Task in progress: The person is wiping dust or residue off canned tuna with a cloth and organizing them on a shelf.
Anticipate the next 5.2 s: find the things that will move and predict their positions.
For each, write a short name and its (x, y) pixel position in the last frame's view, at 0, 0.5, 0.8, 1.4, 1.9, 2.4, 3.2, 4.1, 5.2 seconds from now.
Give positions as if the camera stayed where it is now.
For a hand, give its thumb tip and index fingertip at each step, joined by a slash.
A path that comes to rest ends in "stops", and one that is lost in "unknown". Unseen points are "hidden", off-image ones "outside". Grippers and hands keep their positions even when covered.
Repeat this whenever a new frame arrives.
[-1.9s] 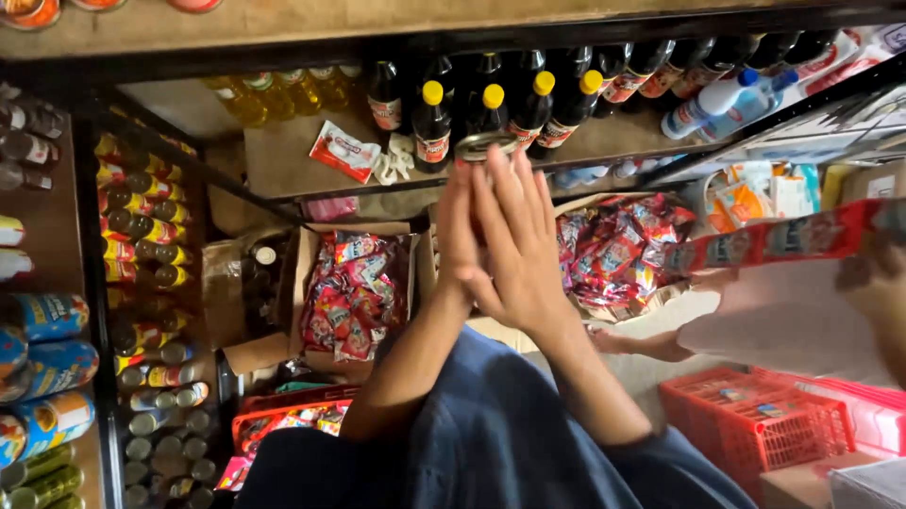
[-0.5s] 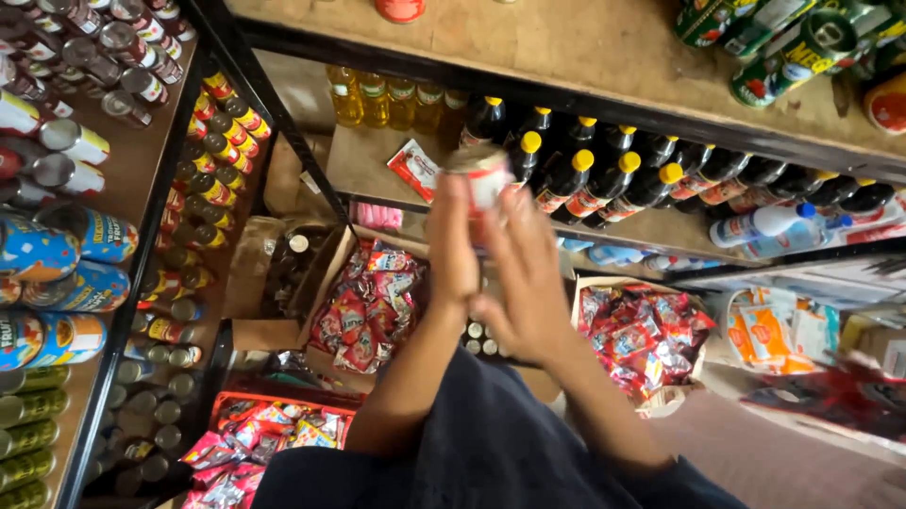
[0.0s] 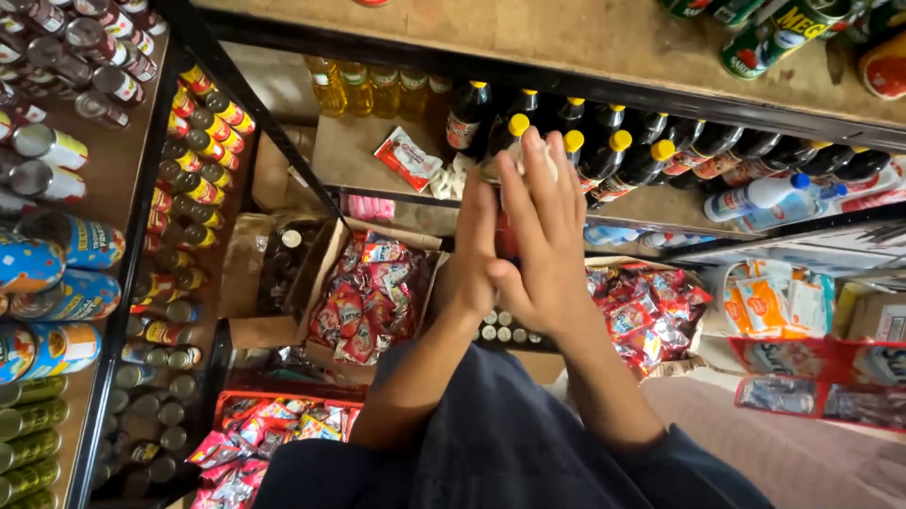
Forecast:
red tuna can with blue band: (505, 212) (486, 182) (491, 213) (454, 193) (475, 220) (452, 183) (501, 214) (482, 206) (487, 214)
small white cloth: (535, 158) (524, 196) (505, 191) (467, 180) (483, 158) (457, 210) (551, 205) (525, 207) (515, 184)
left hand: (493, 208)/(479, 162) (463, 181)/(502, 170) (470, 202)/(490, 171) (432, 166)/(427, 143) (451, 193)/(470, 181) (400, 175)/(420, 134) (473, 189)/(478, 153) (514, 221)/(482, 169) (472, 197)/(468, 168)
right hand: (485, 277)/(500, 161) (478, 314)/(486, 209) (480, 287)/(492, 160) (452, 306)/(455, 204) (465, 290)/(474, 175) (446, 331)/(434, 229) (569, 181)/(554, 159) (534, 221)/(518, 205) (528, 196)/(513, 193)

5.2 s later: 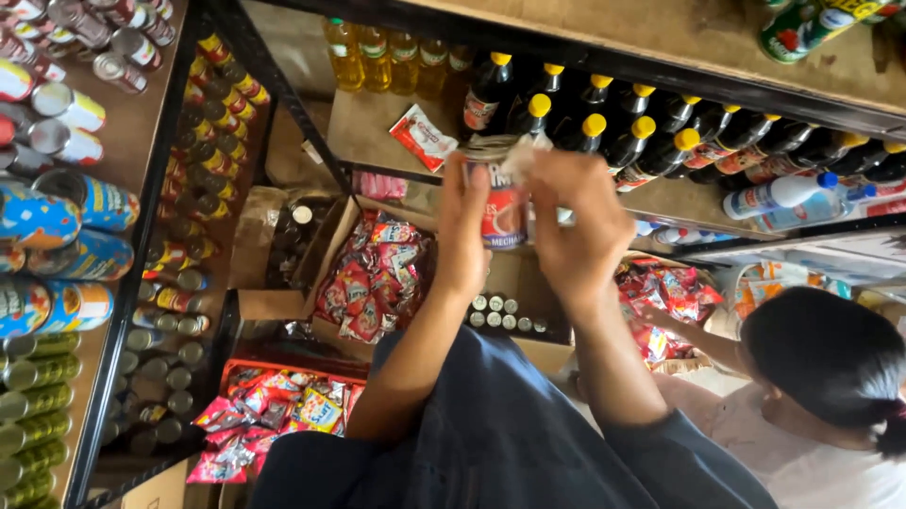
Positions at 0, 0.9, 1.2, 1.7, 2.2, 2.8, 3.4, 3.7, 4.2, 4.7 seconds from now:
red tuna can with blue band: (498, 195) (398, 255) (402, 289) (433, 357) (432, 361) (426, 353) (448, 384) (423, 380) (396, 393) (378, 371)
small white cloth: (527, 158) (396, 254) (422, 343) (423, 371) (418, 369) (448, 418) (427, 389) (409, 407) (370, 406) (377, 423)
left hand: (483, 176)/(482, 148) (359, 233)/(389, 205) (377, 291)/(388, 253) (416, 346)/(394, 315) (397, 347)/(415, 325) (394, 361)/(411, 325) (406, 360)/(431, 333) (377, 376)/(397, 337) (345, 375)/(375, 356) (331, 365)/(367, 341)
right hand: (540, 172)/(524, 168) (427, 267)/(393, 266) (447, 341)/(430, 348) (440, 383)/(432, 386) (427, 375)/(424, 376) (456, 410)/(454, 414) (439, 388)/(439, 390) (424, 398)/(425, 400) (381, 404)/(376, 399) (398, 417)/(395, 412)

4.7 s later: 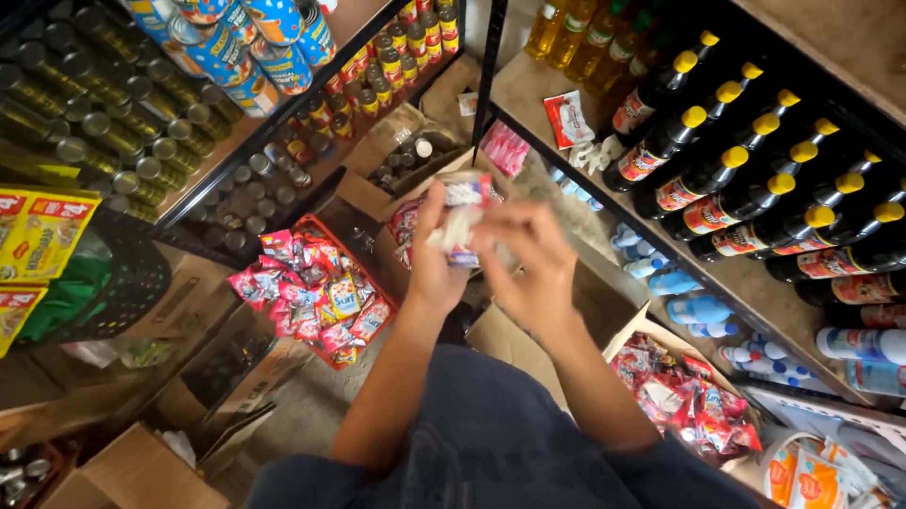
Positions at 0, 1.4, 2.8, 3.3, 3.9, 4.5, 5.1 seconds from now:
red tuna can with blue band: (464, 215) (498, 248) (486, 238) (490, 236) (503, 235) (508, 181) (544, 93)
small white cloth: (456, 230) (510, 229) (500, 235) (524, 235) (527, 225) (488, 198) (510, 76)
left hand: (436, 180)/(473, 185) (524, 246)/(513, 210) (524, 239)/(497, 200) (525, 238)/(494, 196) (471, 192)/(509, 201) (466, 145)/(525, 164) (509, 58)/(570, 102)
right hand: (474, 237)/(474, 232) (527, 240)/(511, 237) (521, 239)/(507, 239) (542, 243)/(537, 238) (542, 236)/(534, 235) (516, 205)/(507, 213) (536, 99)/(524, 105)

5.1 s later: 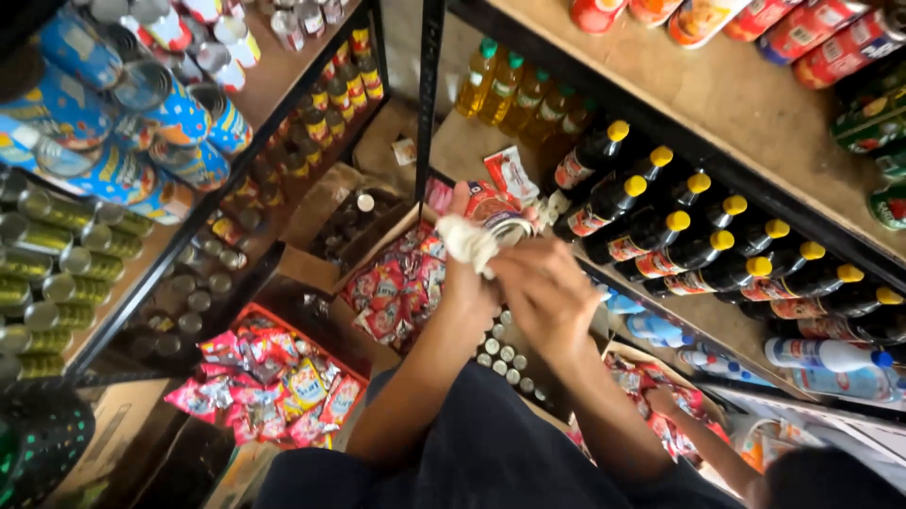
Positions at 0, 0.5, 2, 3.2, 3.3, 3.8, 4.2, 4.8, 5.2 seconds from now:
red tuna can with blue band: (495, 219) (516, 189) outside outside outside hidden hidden hidden hidden
small white cloth: (467, 242) (545, 222) outside hidden hidden outside (811, 184) (587, 357) hidden
left hand: (456, 190)/(522, 225) (540, 187)/(500, 148) (720, 111)/(733, 84) (722, 109)/(729, 86) (717, 110)/(728, 86) (721, 120)/(733, 95) (691, 191)/(704, 179) (552, 344)/(564, 338) (542, 356)/(554, 348)
right hand: (497, 261)/(486, 268) (541, 231)/(549, 218) outside outside outside outside (809, 163)/(814, 178) (580, 359)/(588, 348) (536, 380)/(549, 371)

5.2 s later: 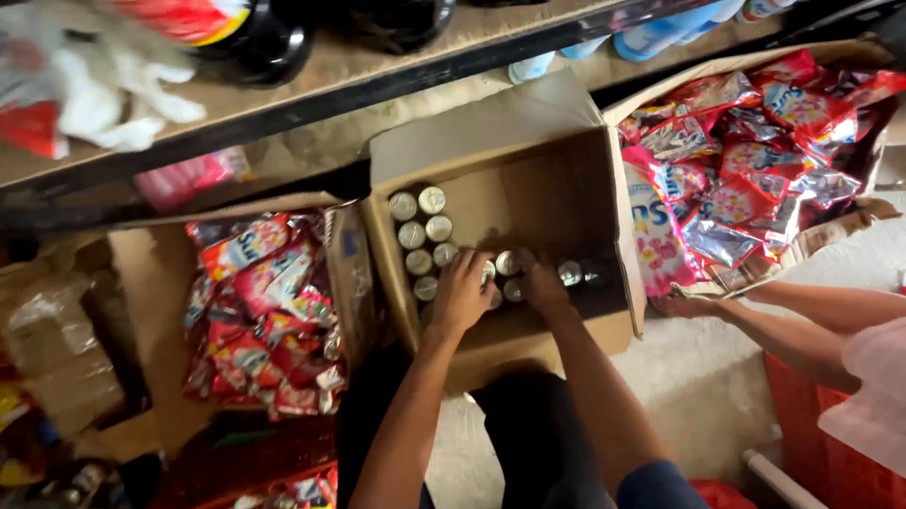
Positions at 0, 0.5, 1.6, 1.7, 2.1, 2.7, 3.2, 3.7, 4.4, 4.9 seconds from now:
small white cloth: hidden hidden (615, 393) outside hidden hidden hidden hidden hidden hidden
red tuna can: hidden hidden (494, 362) (482, 400) outside hidden hidden hidden hidden hidden
left hand: (488, 281)/(492, 256) (486, 275)/(486, 253) (473, 327)/(451, 291) (471, 383)/(454, 336) unknown
right hand: (516, 278)/(521, 245) (522, 268)/(523, 267) (567, 391)/(566, 373) outside unknown

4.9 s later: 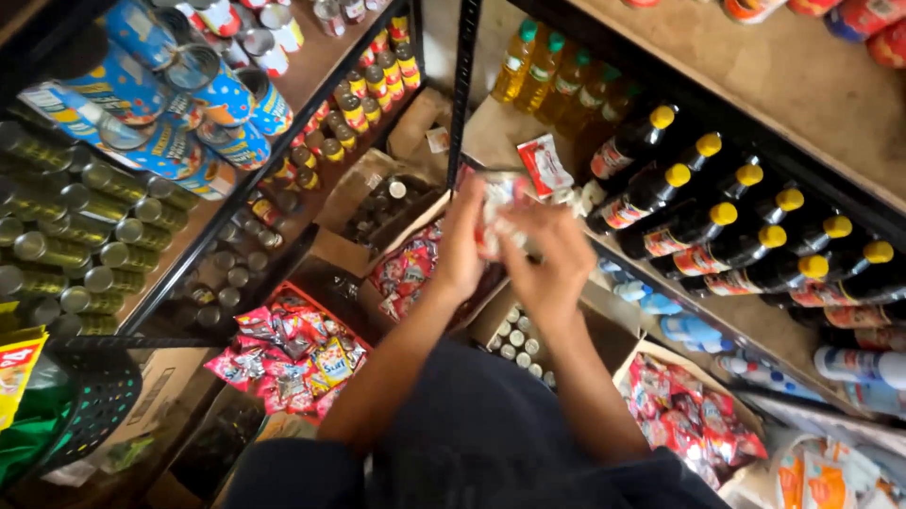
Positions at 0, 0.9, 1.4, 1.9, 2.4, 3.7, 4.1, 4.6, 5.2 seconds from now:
small white cloth: (497, 209) (487, 225) (490, 218) (510, 180) (510, 171) (508, 176) (509, 167) (514, 172) (499, 229)
red tuna can: (490, 215) (482, 188) (484, 180) (496, 205) (489, 207) (485, 208) (487, 210) (495, 213) (502, 179)
left hand: (481, 185)/(489, 168) (478, 170)/(487, 149) (475, 165)/(482, 146) (491, 172)/(500, 154) (487, 174)/(495, 155) (484, 181)/(487, 161) (469, 177)/(471, 158) (499, 169)/(499, 146) (485, 153)/(503, 149)
right hand: (495, 226)/(502, 216) (481, 223)/(490, 214) (483, 218)/(496, 205) (503, 179)/(517, 172) (490, 168)/(508, 157) (491, 175)/(508, 165) (495, 161)/(510, 153) (502, 171)/(514, 158) (486, 228)/(495, 215)

